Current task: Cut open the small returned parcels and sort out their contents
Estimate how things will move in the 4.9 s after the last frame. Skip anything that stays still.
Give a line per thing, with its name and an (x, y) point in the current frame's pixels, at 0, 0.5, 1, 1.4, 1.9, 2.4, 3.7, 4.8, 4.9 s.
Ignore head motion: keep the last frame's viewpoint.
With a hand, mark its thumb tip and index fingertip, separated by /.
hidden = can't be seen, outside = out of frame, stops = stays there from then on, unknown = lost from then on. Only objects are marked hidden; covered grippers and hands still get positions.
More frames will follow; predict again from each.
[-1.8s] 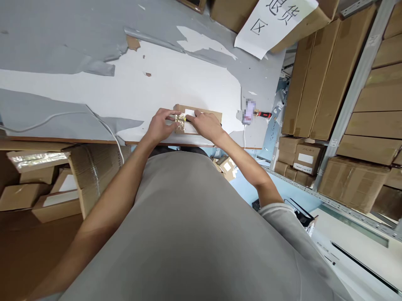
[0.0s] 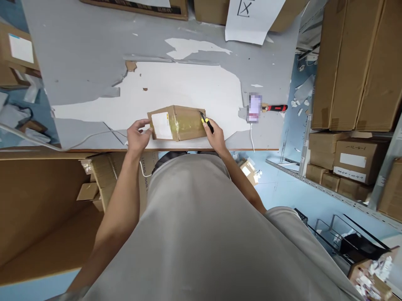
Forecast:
small taped cardboard box: (177, 123) (187, 128) (190, 127) (191, 127) (189, 128) (190, 130) (186, 123) stops
black and yellow utility knife: (208, 124) (203, 127) (183, 137) (176, 137) (173, 141) hidden (209, 130) stops
left hand: (154, 128)/(150, 123) (168, 118)/(170, 117) (175, 119)/(175, 116) (176, 121)/(176, 117) (174, 122)/(175, 119) (171, 121)/(173, 118) (212, 128)/(205, 124) (205, 129)/(208, 127) (204, 129)/(208, 127)
right hand: (205, 123)/(201, 118) (201, 127)/(200, 119) (179, 138)/(183, 130) (172, 138)/(176, 134) (177, 147)/(176, 146) unknown

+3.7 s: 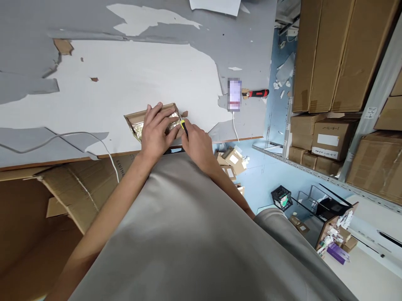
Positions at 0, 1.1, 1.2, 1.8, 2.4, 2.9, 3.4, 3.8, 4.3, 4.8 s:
small taped cardboard box: (153, 122) (156, 123) (156, 123) (154, 123) (127, 132) (143, 129) (153, 128) (153, 127) (152, 128) (155, 126)
black and yellow utility knife: (185, 128) (186, 130) (185, 130) (182, 126) (182, 127) (181, 127) (163, 127) (140, 130) (178, 128) (203, 124)
left hand: (187, 126)/(179, 121) (180, 127)/(183, 124) (179, 127)/(183, 123) (178, 125)/(181, 123) (130, 143)/(125, 136) (116, 138)/(113, 136) (131, 134)/(130, 125) (133, 133)/(131, 124) (130, 133)/(130, 125) (129, 126)/(127, 120)
right hand: (184, 131)/(182, 120) (187, 137)/(187, 133) (187, 138)/(187, 134) (184, 132)/(184, 129) unknown

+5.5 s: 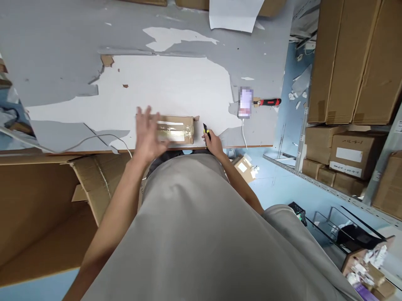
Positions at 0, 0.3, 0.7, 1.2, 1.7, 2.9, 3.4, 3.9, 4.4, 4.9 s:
small taped cardboard box: (170, 130) (164, 130) (178, 121) (168, 125) (164, 123) (167, 123) (168, 123) (168, 126) (164, 123) (163, 122)
black and yellow utility knife: (207, 134) (209, 132) (205, 132) (175, 139) (143, 136) (137, 139) (158, 138) (177, 137) (195, 137) (186, 123)
left hand: (173, 136)/(161, 112) (191, 142)/(191, 113) (185, 142)/(163, 98) (144, 114)/(147, 112) (147, 114)/(146, 113) (145, 114)/(148, 113) (144, 113)/(146, 115) (144, 117)/(145, 117) (183, 126)/(184, 119) (185, 127)/(188, 117)
right hand: (205, 133)/(202, 135) (206, 132)/(203, 134) (203, 131)/(200, 128) (176, 139)/(178, 134) (147, 136)/(155, 128) (145, 142)/(153, 140) unknown

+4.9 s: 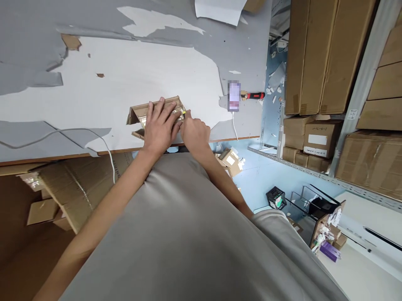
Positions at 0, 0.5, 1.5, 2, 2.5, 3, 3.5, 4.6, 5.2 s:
black and yellow utility knife: (186, 116) (192, 126) (187, 121) (191, 124) (204, 122) (214, 120) stops
left hand: (183, 121)/(183, 111) (184, 125)/(187, 120) (183, 125)/(188, 120) (184, 126)/(189, 123) (185, 125)/(189, 122) (175, 124)/(170, 110) (103, 118)/(118, 122) unknown
right hand: (187, 123)/(187, 116) (194, 132)/(193, 130) (185, 126)/(187, 120) (190, 132)/(191, 128) unknown

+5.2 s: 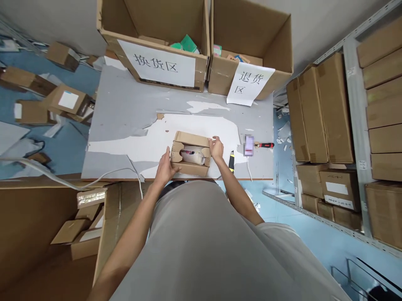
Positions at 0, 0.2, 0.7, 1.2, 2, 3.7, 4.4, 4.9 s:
pink and yellow booklet: hidden hidden hidden (191, 156) (191, 156) hidden (198, 153) (201, 149)
white translucent wrapping sheet: (192, 156) (194, 154) (194, 154) (194, 154) (194, 154) (204, 154) (202, 143) (211, 139)
left hand: (181, 167)/(169, 145) (184, 167)/(190, 150) (188, 161)/(190, 152) (178, 159)/(180, 149) (184, 161)/(181, 150) (201, 157)/(199, 156) (193, 151)/(191, 153) (202, 144)/(196, 142)
right hand: (210, 138)/(212, 138) (211, 140)/(211, 139) (201, 158)/(200, 154) (208, 163)/(211, 152) (203, 158)/(215, 146) (213, 158)/(208, 154) (203, 156)/(211, 142) (208, 147)/(208, 146)

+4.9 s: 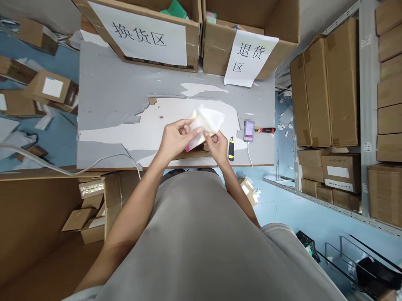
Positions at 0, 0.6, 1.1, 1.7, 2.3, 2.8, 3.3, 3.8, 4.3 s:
pink and yellow booklet: (197, 134) (205, 128) (139, 126) (141, 123) (165, 135) (154, 123) (176, 97) (183, 91) (160, 98)
white translucent wrapping sheet: (207, 121) (212, 109) (202, 122) (203, 142) (185, 137) (184, 145) stops
left hand: (197, 128)/(191, 126) (193, 135)/(187, 138) (125, 137)/(121, 137) (125, 136)/(123, 134) (150, 142)/(149, 143) (139, 135)/(137, 137) (160, 110)/(157, 119) (156, 108)/(162, 107) (138, 110)/(144, 111)
right hand: (204, 130)/(205, 131) (220, 130)/(220, 128) (225, 136)/(220, 135) (227, 143)/(220, 141) (197, 143)/(191, 142) (199, 140)/(192, 137) (199, 117)/(207, 108) (195, 87)/(199, 89) (174, 95)/(180, 98)

